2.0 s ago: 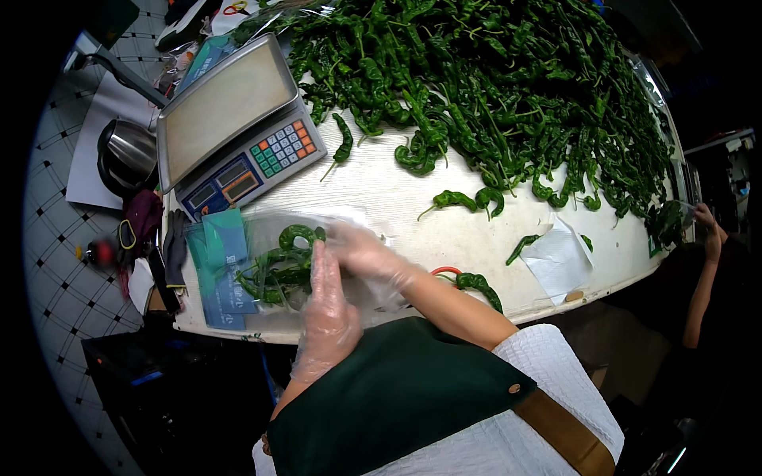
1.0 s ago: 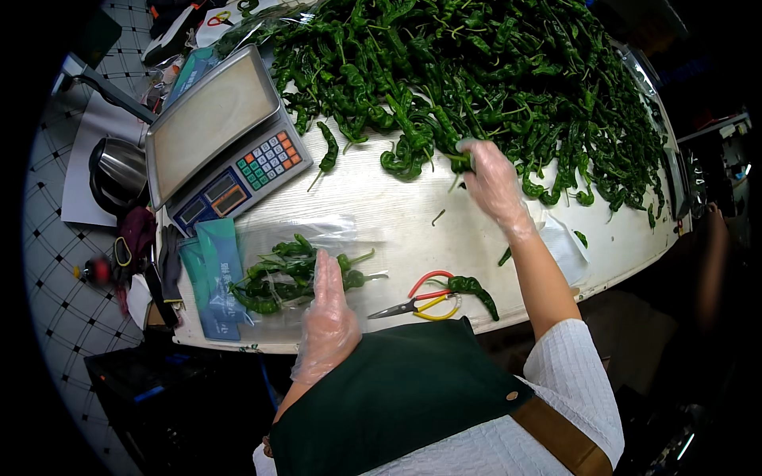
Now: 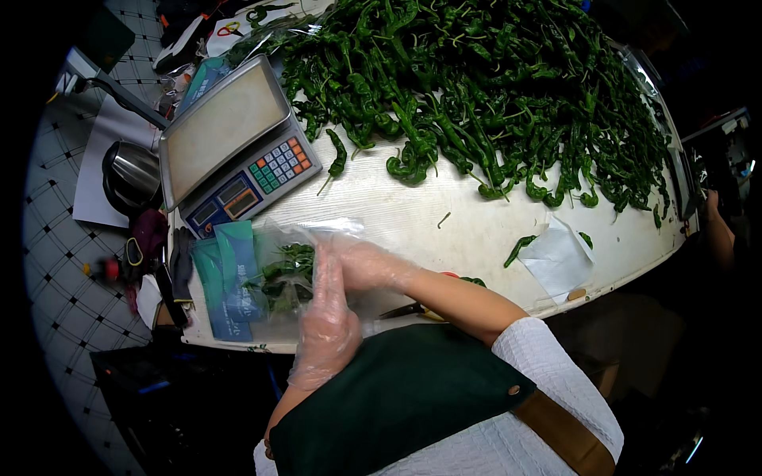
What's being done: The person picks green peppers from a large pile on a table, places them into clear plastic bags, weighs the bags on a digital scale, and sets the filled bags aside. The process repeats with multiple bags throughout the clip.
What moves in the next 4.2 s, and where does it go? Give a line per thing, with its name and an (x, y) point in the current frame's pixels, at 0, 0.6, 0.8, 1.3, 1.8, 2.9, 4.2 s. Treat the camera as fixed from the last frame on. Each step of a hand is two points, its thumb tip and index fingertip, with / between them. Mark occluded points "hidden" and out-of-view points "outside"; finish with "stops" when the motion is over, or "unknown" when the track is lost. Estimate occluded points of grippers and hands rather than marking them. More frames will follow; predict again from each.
clear plastic bag with printed label: (298, 274) (300, 264) (305, 263) (296, 267) (296, 266) (291, 281) (171, 115)
light green pepper: hidden (420, 115) (473, 93) hidden hidden hidden hidden
handful of long green peppers: hidden hidden (454, 145) (448, 140) (458, 217) hidden hidden
left hand: (332, 312)/(333, 254) (339, 298)/(338, 252) (341, 296)/(339, 251) (337, 300)/(335, 256) (349, 294)/(344, 245) (386, 325)/(389, 301) (43, 194)/(42, 185)
right hand: (314, 288)/(294, 241) (427, 130)/(435, 113) (476, 119)/(479, 108) (438, 177)/(431, 137) (485, 251)/(457, 208) (372, 225)/(368, 209) outside

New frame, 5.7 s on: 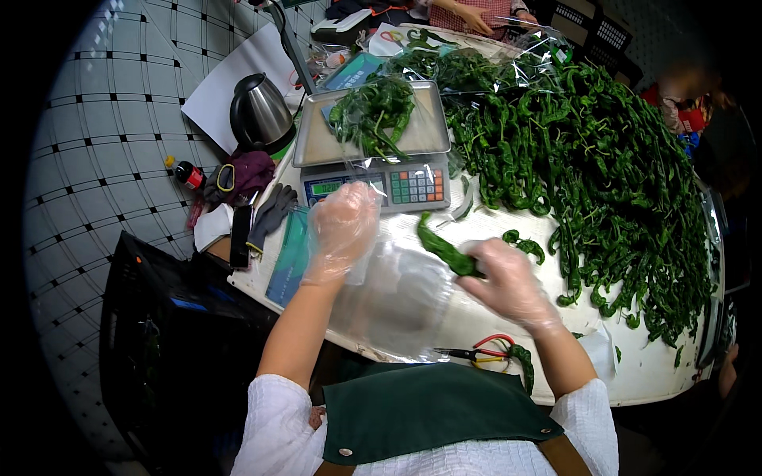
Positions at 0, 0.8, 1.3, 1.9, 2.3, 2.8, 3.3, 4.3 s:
clear plastic bag with printed label: (371, 125) (373, 130) (445, 106) (437, 296) (437, 297) (429, 297) (444, 270) (427, 284)
left hand: (372, 195)/(366, 198) (390, 232)/(364, 193) (433, 70)/(429, 80) (340, 293)/(341, 293) (346, 270)/(348, 276) (347, 277)/(348, 283) (343, 288)/(346, 280) (337, 282)/(338, 280)
right hand: (464, 274)/(471, 250) (464, 290)/(464, 285) (473, 271)/(467, 253) (514, 285)/(506, 283) (509, 286)/(508, 287) (511, 283)/(508, 287) (527, 274)/(524, 264) (498, 271)/(494, 272)

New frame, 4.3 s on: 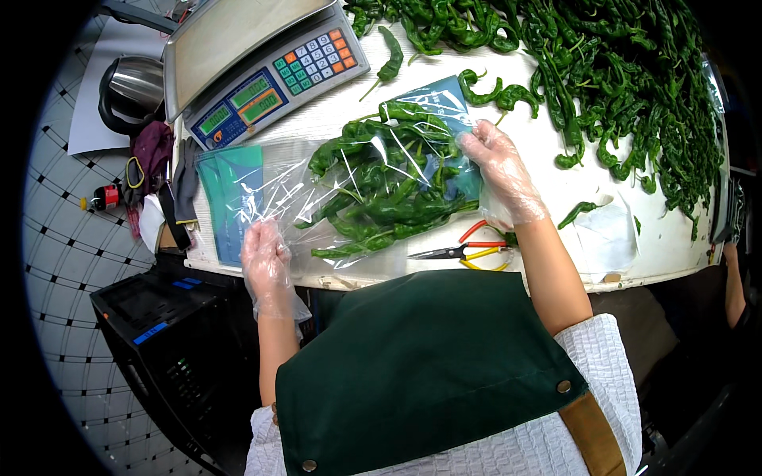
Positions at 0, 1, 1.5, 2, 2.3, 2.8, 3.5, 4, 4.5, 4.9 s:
clear plastic bag with printed label: (375, 178) (312, 227) (269, 231) (221, 36) outside (236, 10) (225, 36) (227, 36) (252, 25) (239, 33)
left hand: (268, 222)/(271, 217) (131, 255)/(141, 252) (82, 271)/(97, 283) unknown
right hand: (462, 137)/(458, 139) (432, 142)/(414, 137) (367, 169)/(340, 164) (402, 132)/(374, 149) (400, 155)/(386, 160) (362, 39)/(372, 63) (285, 161)/(266, 154) (278, 173)/(278, 163) (613, 205)/(616, 231) (556, 296)/(560, 282)

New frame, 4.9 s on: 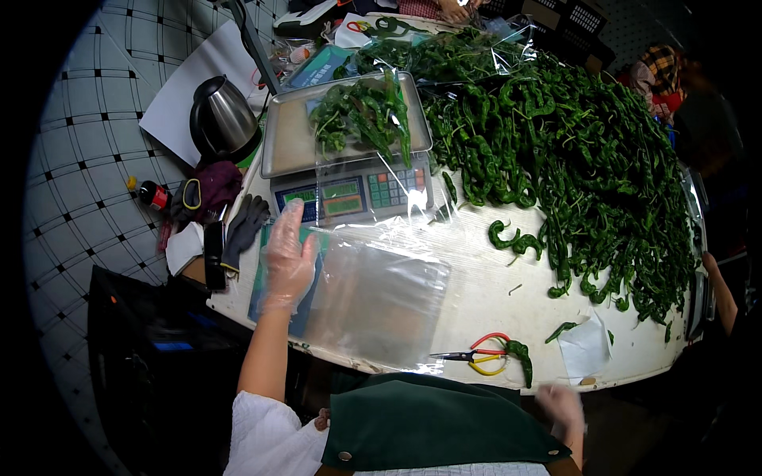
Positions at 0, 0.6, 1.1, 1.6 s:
clear plastic bag with printed label: (367, 133) (375, 123) (376, 117) (374, 125)
left hand: (318, 231)/(312, 200) (324, 215)/(335, 201) (302, 137)/(311, 145) (321, 150)/(319, 162)
right hand: (538, 398)/(542, 389) (461, 184)/(456, 180) (451, 116)/(452, 129) (425, 131)/(439, 155)

